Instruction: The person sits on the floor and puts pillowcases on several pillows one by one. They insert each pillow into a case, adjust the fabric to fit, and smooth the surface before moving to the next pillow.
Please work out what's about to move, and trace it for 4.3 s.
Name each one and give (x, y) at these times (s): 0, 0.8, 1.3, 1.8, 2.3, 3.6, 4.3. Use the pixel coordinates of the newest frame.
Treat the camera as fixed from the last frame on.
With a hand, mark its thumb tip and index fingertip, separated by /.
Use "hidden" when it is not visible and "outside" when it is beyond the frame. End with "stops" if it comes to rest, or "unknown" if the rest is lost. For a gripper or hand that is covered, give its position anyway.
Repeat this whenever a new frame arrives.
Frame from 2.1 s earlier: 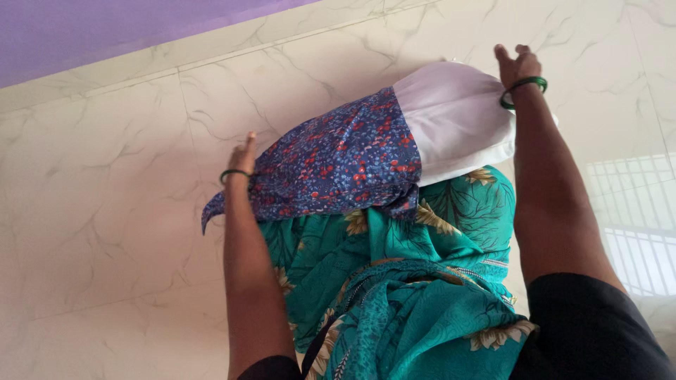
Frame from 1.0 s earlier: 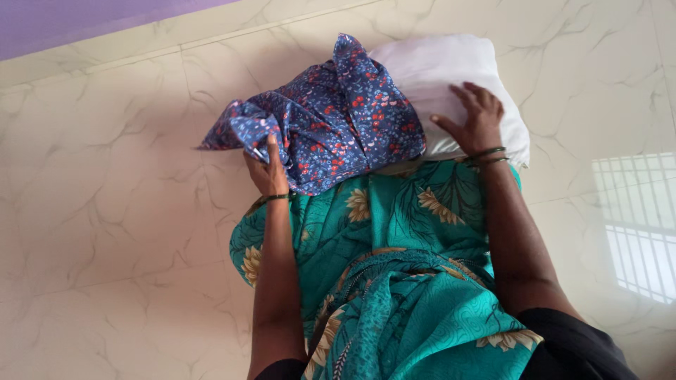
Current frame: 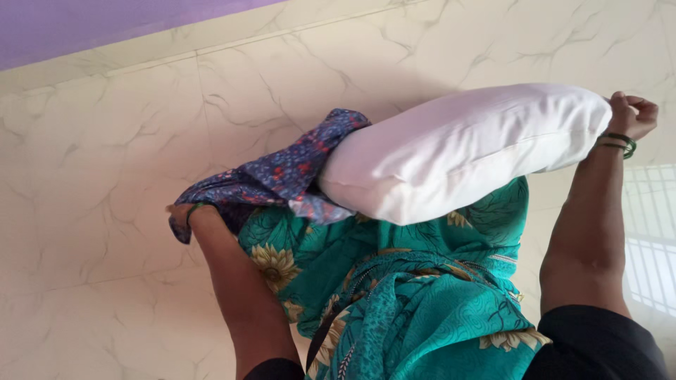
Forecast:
white pillow: (459, 148) (416, 70) (411, 67) (402, 68) (394, 65) (384, 87) (384, 87)
blue floral pillowcase: (275, 177) (241, 193) (219, 213) stops
left hand: (165, 209)/(181, 222) (178, 177)/(182, 200) (298, 120)/(304, 127) (290, 113)/(303, 126) (251, 106)/(258, 114) outside (389, 194)/(413, 194)
right hand: (619, 81)/(632, 90) (513, 98)/(519, 91) (520, 128)/(507, 137) (501, 134)/(488, 145) (539, 99)/(530, 112) (389, 116)/(395, 84) (449, 85)/(462, 61)

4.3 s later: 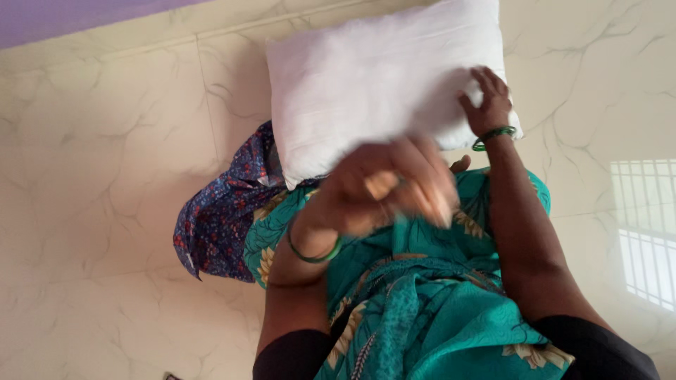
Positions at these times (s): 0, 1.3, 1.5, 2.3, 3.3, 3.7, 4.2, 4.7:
left hand: (400, 193)/(424, 194) (261, 128)/(259, 133) (336, 100)/(323, 82) (368, 107)/(352, 78) (319, 79)/(290, 72) (385, 107)/(369, 85) (362, 126)/(333, 105) (271, 148)/(234, 146)
right hand: (460, 97)/(473, 74) (531, 79)/(529, 95) (427, 87)/(427, 79) (482, 60)/(510, 36) (486, 76)/(503, 76) (375, 130)/(378, 95) (451, 90)/(474, 61) (436, 100)/(454, 75)

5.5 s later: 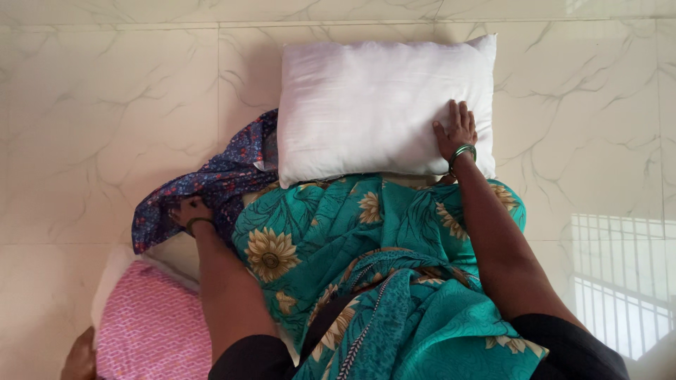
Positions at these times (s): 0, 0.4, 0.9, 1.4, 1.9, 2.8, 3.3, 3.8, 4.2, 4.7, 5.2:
blue floral pillowcase: (209, 185) (228, 169) (217, 22) (397, 107) (366, 91) (450, 105) (440, 14) (390, 100) (411, 95) (404, 97) (418, 98)
left hand: (193, 184)/(158, 209) (173, 164)/(182, 153) (344, 87)/(320, 12) (374, 151)/(372, 129) (415, 94)/(417, 54) (263, 31)/(266, 33) outside (251, 145)/(249, 145) (276, 137)/(284, 152) (248, 137)/(243, 132) (337, 83)/(322, 55)
right hand: (434, 125)/(454, 101) (430, 131)/(449, 105) (435, 131)/(449, 111) (485, 122)/(481, 126) (401, 195)/(401, 167) (624, 159)/(628, 143) outside (506, 178)/(502, 172) (501, 178)/(498, 181) (517, 182)/(520, 178) (476, 133)/(473, 123)

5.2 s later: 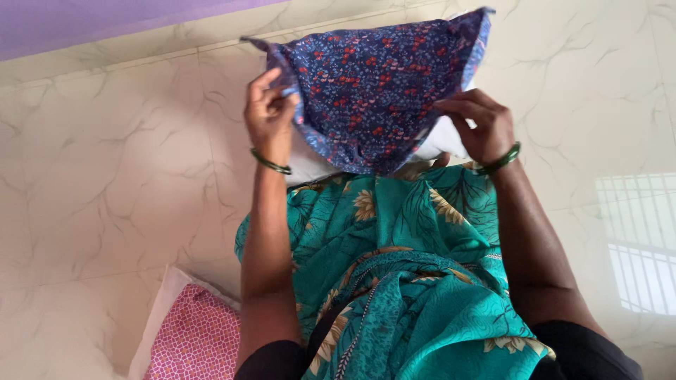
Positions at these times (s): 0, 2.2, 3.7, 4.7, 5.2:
blue floral pillowcase: (375, 93) (338, 78) (355, 88) (361, 57) (370, 91)
left hand: (296, 98)/(275, 75) (285, 151)/(279, 166) (303, 154)/(303, 139) (231, 125)/(243, 115) (343, 124)/(338, 98)
right hand: (446, 111)/(439, 102) (288, 57)/(283, 11) (440, 112)/(434, 100) (512, 57)/(494, 60) (389, 125)/(397, 93)

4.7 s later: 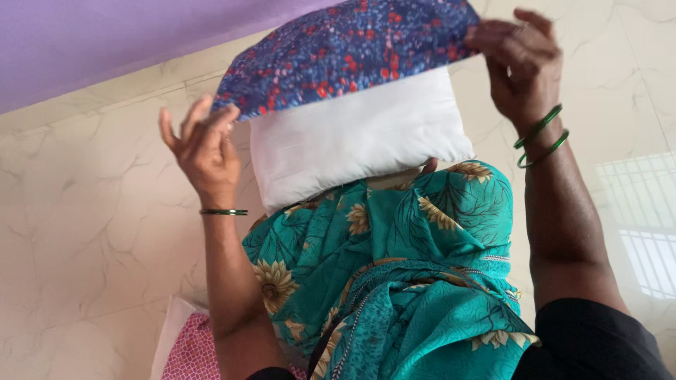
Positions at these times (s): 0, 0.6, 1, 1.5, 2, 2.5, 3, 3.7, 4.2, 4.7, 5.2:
blue floral pillowcase: (343, 55) (364, 80) stops
left hand: (228, 127)/(237, 116) (339, 125)/(332, 100) (344, 120)/(334, 92) (372, 97)/(367, 68) (306, 67)/(288, 53) (340, 86)/(318, 65) (278, 133)/(260, 127) (314, 121)/(298, 95) (315, 118)/(298, 96) (310, 113)/(288, 91) (243, 119)/(229, 120)
right hand: (489, 45)/(472, 49) (383, 122)/(389, 92) (350, 104)/(356, 69) (440, 50)/(465, 21) (383, 100)/(391, 68) (381, 109)/(387, 79) (380, 104)/(387, 75) (302, 125)/(300, 91) (421, 32)/(446, 12) (355, 133)/(356, 97) (444, 66)/(467, 49)

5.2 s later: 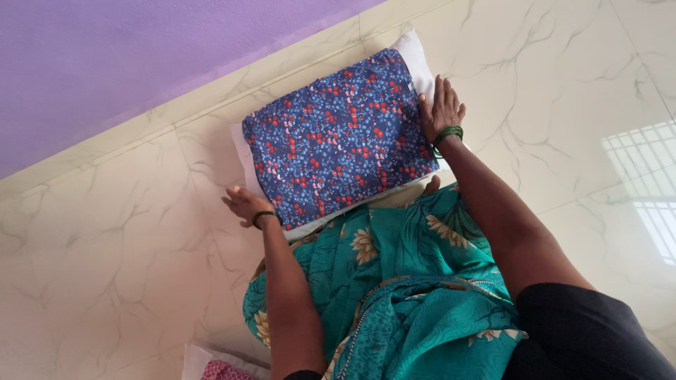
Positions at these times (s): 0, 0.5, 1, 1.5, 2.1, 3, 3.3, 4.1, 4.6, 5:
white pillow: (341, 139) (341, 139) (351, 144) (340, 134) (350, 139) (353, 160) (344, 155) (460, 130) (623, 224) (630, 249)
blue floral pillowcase: (336, 137) (336, 137) (348, 145) (335, 131) (343, 134) (347, 162) (340, 154) (464, 120) (643, 222) (648, 248)
left hand: (239, 184)/(227, 186) (317, 132)/(293, 113) (262, 149)/(244, 144) (244, 193)/(263, 206) (242, 190)/(261, 206) (232, 142)/(231, 143) (235, 177)/(233, 175) (233, 288)/(222, 281) (270, 321)/(244, 316) (268, 345)/(223, 348)
right hand: (419, 96)/(437, 75) (353, 117)/(358, 84) (421, 95)/(441, 76) (441, 121)/(447, 137) (451, 131)/(463, 143) (447, 61)/(453, 71) (403, 77)/(419, 54) (384, 140)/(410, 88) (538, 190)/(615, 171) (570, 205)/(655, 195)

